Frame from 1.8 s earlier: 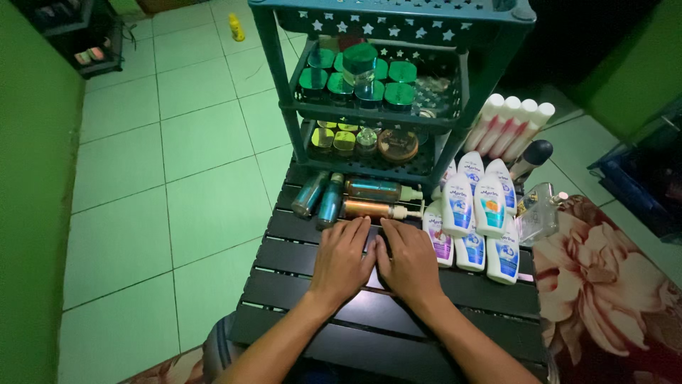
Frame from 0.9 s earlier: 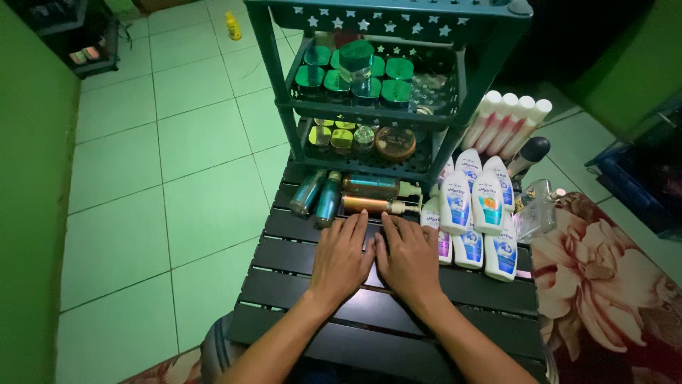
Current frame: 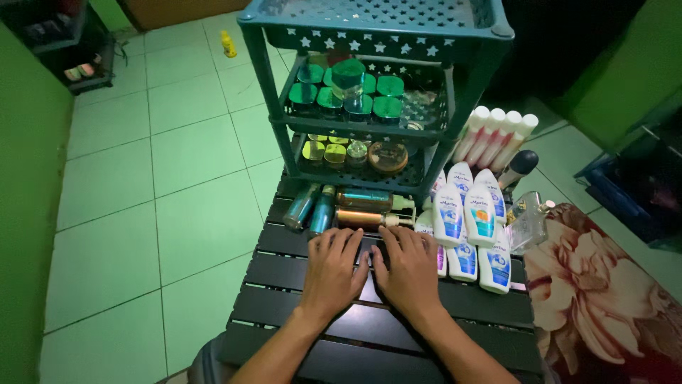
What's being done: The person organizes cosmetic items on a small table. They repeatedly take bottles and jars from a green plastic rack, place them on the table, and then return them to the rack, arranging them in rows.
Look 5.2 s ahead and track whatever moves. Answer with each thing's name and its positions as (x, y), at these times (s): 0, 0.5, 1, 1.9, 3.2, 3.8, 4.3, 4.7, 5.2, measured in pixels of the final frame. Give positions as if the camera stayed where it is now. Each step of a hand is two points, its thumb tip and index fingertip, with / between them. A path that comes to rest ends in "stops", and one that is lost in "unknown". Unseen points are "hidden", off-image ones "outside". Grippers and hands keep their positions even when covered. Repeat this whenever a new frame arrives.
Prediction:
left hand: (366, 257)/(360, 230) (370, 262)/(364, 237) (364, 258)/(358, 232) (349, 216)/(334, 178) outside outside outside outside outside
right hand: (376, 251)/(382, 227) (376, 252)/(382, 229) (371, 248)/(376, 226) (378, 214)/(387, 184) outside outside outside outside outside

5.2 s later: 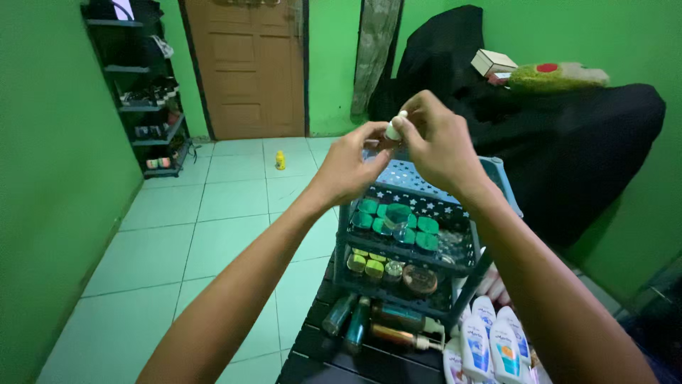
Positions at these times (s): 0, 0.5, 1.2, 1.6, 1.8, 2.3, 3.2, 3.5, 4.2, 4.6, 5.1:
brown dropper bottle with white cap: (390, 134) (379, 264) (379, 323) (378, 323) (369, 332) (312, 301) (320, 307) stops
left hand: (391, 152)/(394, 127) (376, 287)/(377, 259) (393, 353)/(387, 313) (377, 351)/(371, 323) (372, 350)/(365, 324) (313, 309)/(308, 291) (310, 322)/(307, 296) (339, 330)/(332, 300) (381, 340)/(376, 311) (401, 251)/(391, 230) (415, 222)/(405, 201)
right hand: (396, 118)/(405, 115) (393, 266)/(390, 249) (397, 305)/(382, 317) (395, 319)/(384, 301) (378, 332)/(368, 309) (379, 334)/(368, 318) (385, 341)/(384, 325) (382, 351)/(387, 330) (396, 346)/(405, 323) (410, 324)/(421, 301) (428, 321)/(438, 299)

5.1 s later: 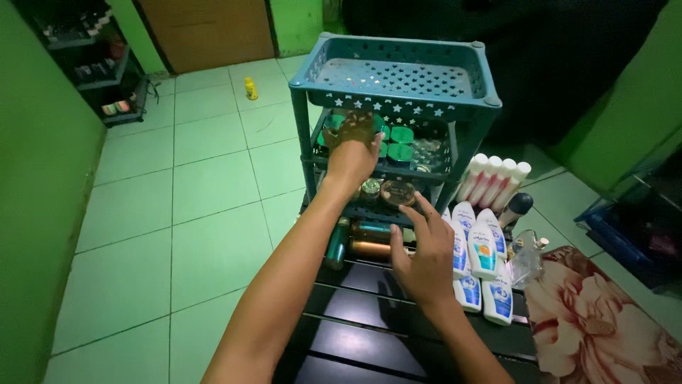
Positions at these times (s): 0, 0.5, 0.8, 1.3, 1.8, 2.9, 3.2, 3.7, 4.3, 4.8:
clear jar with green lid: (362, 125) (382, 231) (372, 256) (366, 271) (370, 286) (362, 284) (363, 285) stops
left hand: (382, 134)/(370, 113) (390, 243)/(379, 212) (377, 277)/(370, 240) (367, 290)/(364, 259) (368, 300)/(368, 266) (363, 303)/(360, 267) stops
right hand: (394, 229)/(404, 207) (392, 257)/(407, 214) (380, 276)/(385, 241) (368, 293)/(378, 255) (378, 274)/(378, 289) (371, 278)/(374, 272) (371, 279)/(374, 278) (376, 279)/(380, 273) stops

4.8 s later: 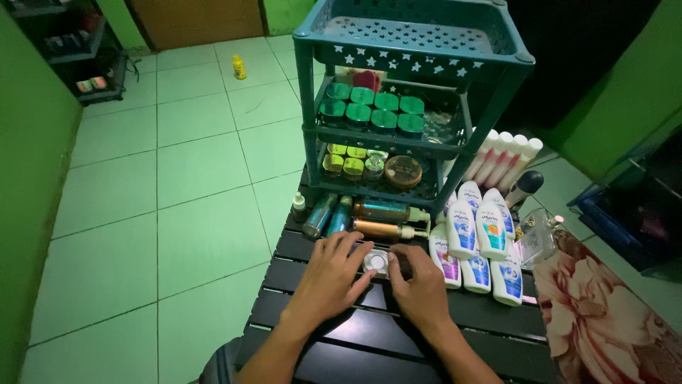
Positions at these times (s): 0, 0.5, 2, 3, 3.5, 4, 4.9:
clear jar with green lid: (410, 126) (410, 126) (415, 125) (416, 128) (391, 164) (380, 200) (329, 261)
left hand: (373, 275)/(370, 243) (372, 246)/(361, 217) (393, 167)/(395, 122) (394, 175)/(394, 132) (382, 194)/(379, 150) (387, 225)/(371, 177) (337, 282)/(329, 238)
right hand: (390, 255)/(393, 247) (404, 239)/(407, 233) (404, 131)/(428, 121) (404, 146)/(428, 114) (399, 179)/(402, 148) (404, 201)/(382, 208) (392, 244)/(390, 239)

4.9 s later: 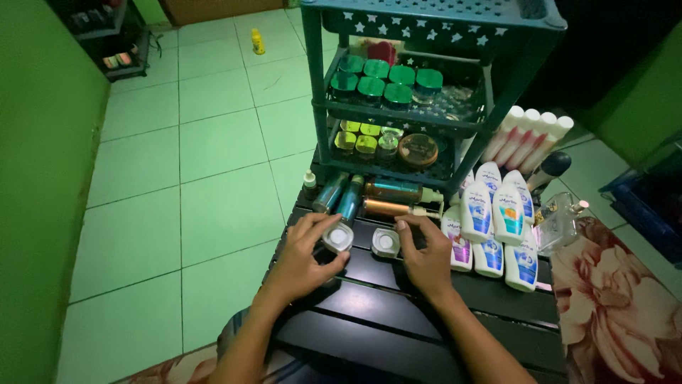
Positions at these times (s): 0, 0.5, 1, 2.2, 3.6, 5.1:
small jar with yellow lid: (365, 147) (365, 147) (365, 147) (365, 147) (371, 139) (374, 196)
left hand: (344, 259)/(338, 215) (338, 261)/(327, 218) (358, 241)/(345, 199) (370, 199)/(362, 167) (364, 192)/(348, 159) (372, 216)/(366, 169)
right hand: (401, 224)/(400, 219) (397, 228)/(396, 220) (396, 230)/(396, 221) (386, 145)/(387, 124) (360, 153)/(376, 129) (385, 190)/(380, 187)

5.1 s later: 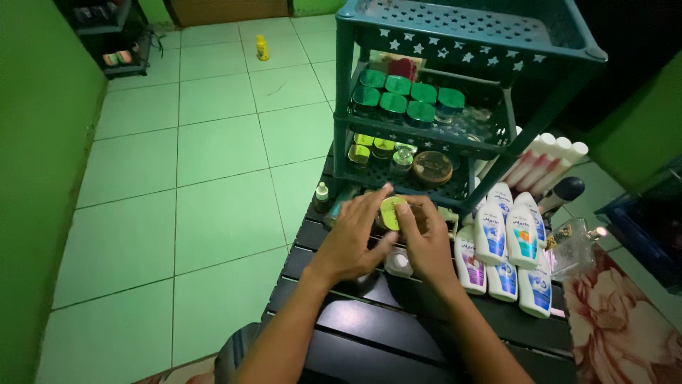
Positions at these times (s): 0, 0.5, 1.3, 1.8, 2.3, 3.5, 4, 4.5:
clear jar with green lid: (399, 262) (399, 262) (399, 262) (402, 260) (411, 256) (404, 269) stops
small jar with yellow lid: (391, 213) (388, 215) (387, 215) (375, 237) (385, 249) (387, 266) stops
left hand: (391, 234)/(386, 187) (373, 204)/(388, 196) (371, 204)/(381, 197) (392, 246)/(380, 228) (399, 247)/(379, 236) (394, 227)/(382, 234) (399, 236)/(388, 236) (402, 242)/(393, 233)
right hand: (402, 208)/(396, 203) (393, 218)/(387, 195) (374, 234)/(389, 198) (392, 275)/(396, 232) (402, 271)/(409, 244) (405, 251)/(410, 237) (406, 250)/(413, 233) (413, 245)/(421, 230)

